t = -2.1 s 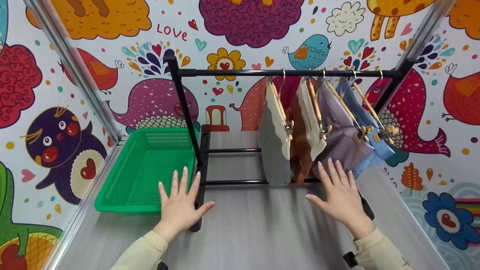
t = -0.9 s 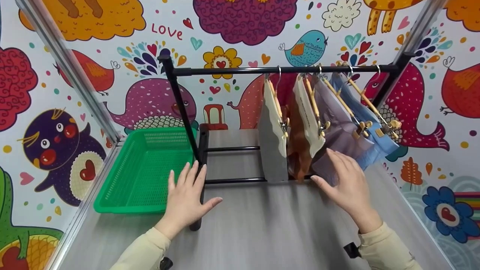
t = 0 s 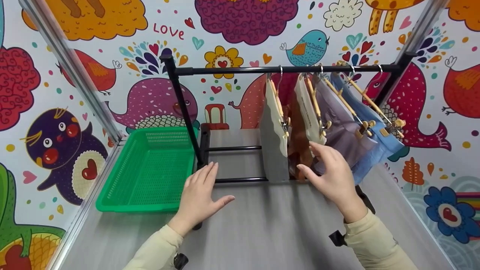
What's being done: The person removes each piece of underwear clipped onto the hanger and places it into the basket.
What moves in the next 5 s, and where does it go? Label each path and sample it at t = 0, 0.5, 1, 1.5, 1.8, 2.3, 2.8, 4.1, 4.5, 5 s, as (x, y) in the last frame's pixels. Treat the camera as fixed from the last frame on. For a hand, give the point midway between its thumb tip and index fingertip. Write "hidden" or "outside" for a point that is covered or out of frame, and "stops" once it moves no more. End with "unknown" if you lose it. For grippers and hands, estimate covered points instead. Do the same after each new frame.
left hand: (225, 183) (230, 181) (236, 181) (241, 180) (244, 177) (250, 171) (256, 167) (251, 152) (246, 144) (235, 134)
right hand: (304, 158) (297, 151) (290, 141) (283, 132) (280, 126) (278, 121) (282, 121) (304, 118) (306, 117) (310, 120)

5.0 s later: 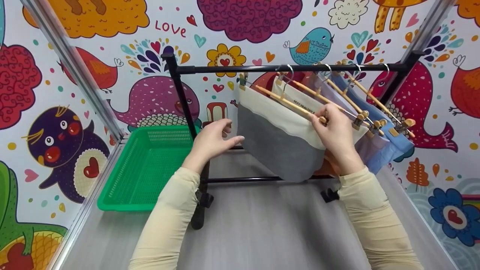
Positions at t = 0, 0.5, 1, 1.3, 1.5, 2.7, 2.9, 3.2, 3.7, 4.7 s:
gray underwear with cream waistband: (277, 136) (269, 157) (262, 171) (261, 173) (261, 175) (258, 184) (258, 184) (257, 186) (257, 188) (258, 192)
wooden clip hanger: (282, 100) (271, 128) (263, 148) (263, 152) (264, 153) (258, 160) (257, 161) (257, 163) (256, 164) (254, 165)
left hand: (238, 134) (219, 132) (219, 138) (219, 144) (218, 147) (214, 162) (215, 164) (215, 164) (215, 166) (213, 167)
right hand: (314, 120) (307, 145) (298, 160) (298, 162) (298, 161) (289, 164) (288, 166) (286, 167) (284, 169) (282, 170)

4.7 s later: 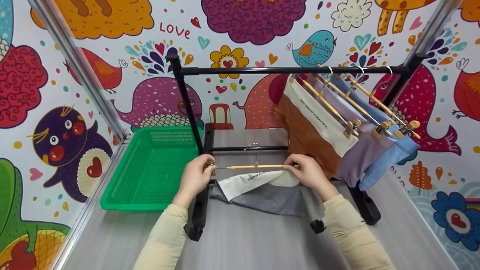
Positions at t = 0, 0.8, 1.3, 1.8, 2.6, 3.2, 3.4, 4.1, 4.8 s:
left hand: (215, 168) (215, 168) (221, 163) (232, 168) (235, 174) (234, 175) stops

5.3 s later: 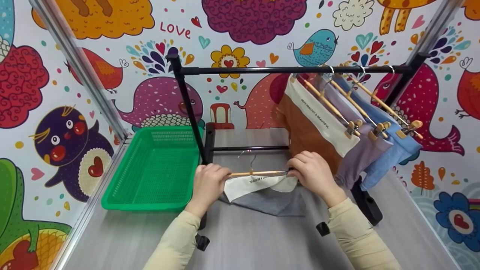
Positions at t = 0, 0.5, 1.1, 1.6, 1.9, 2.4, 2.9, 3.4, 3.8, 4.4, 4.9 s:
wooden clip hanger: (251, 173) (251, 169) (251, 170) (251, 170) (253, 172) (254, 172) (255, 172) (258, 173) (262, 173) (271, 171) (275, 169)
left hand: (231, 177) (231, 174) (231, 175) (231, 175) (233, 176) (234, 176) (235, 177) (237, 177) (239, 177) (247, 183) (252, 191)
right hand: (287, 173) (288, 169) (288, 170) (284, 168) (279, 169) (274, 175) (273, 176) (274, 175) (279, 176) (288, 176) (291, 175)

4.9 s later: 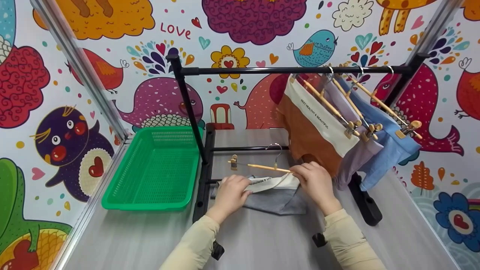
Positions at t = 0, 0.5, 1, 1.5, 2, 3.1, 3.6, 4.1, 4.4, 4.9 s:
gray underwear with cream waistband: (264, 195) (264, 195) (264, 196) (265, 196) (264, 197) (266, 201) (265, 204) (258, 201) (249, 195) (229, 178)
wooden clip hanger: (275, 169) (275, 170) (273, 170) (273, 171) (272, 171) (276, 170) (278, 169) (281, 168) (282, 166) (285, 164)
left hand: (252, 191) (255, 195) (258, 203) (260, 205) (255, 209) (248, 207) (245, 198) (239, 186) (234, 179) (216, 164)

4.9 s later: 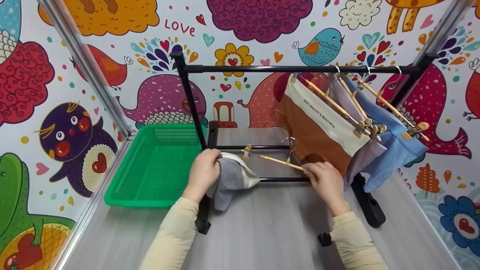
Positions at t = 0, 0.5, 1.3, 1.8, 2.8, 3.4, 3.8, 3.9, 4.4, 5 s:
gray underwear with cream waistband: (232, 177) (216, 167) (177, 155) (156, 161) (157, 181) stops
wooden clip hanger: (288, 164) (291, 162) (292, 155) (292, 154) (292, 150) (292, 137) (290, 129) (288, 128) (283, 116) (274, 103)
left hand: (218, 163) (201, 153) (157, 140) (135, 147) (138, 157) (144, 157) (161, 159) (167, 160) (185, 164) (204, 172)
right hand: (302, 173) (306, 171) (308, 164) (309, 162) (309, 158) (309, 145) (308, 136) (307, 135) (302, 124) (293, 109)

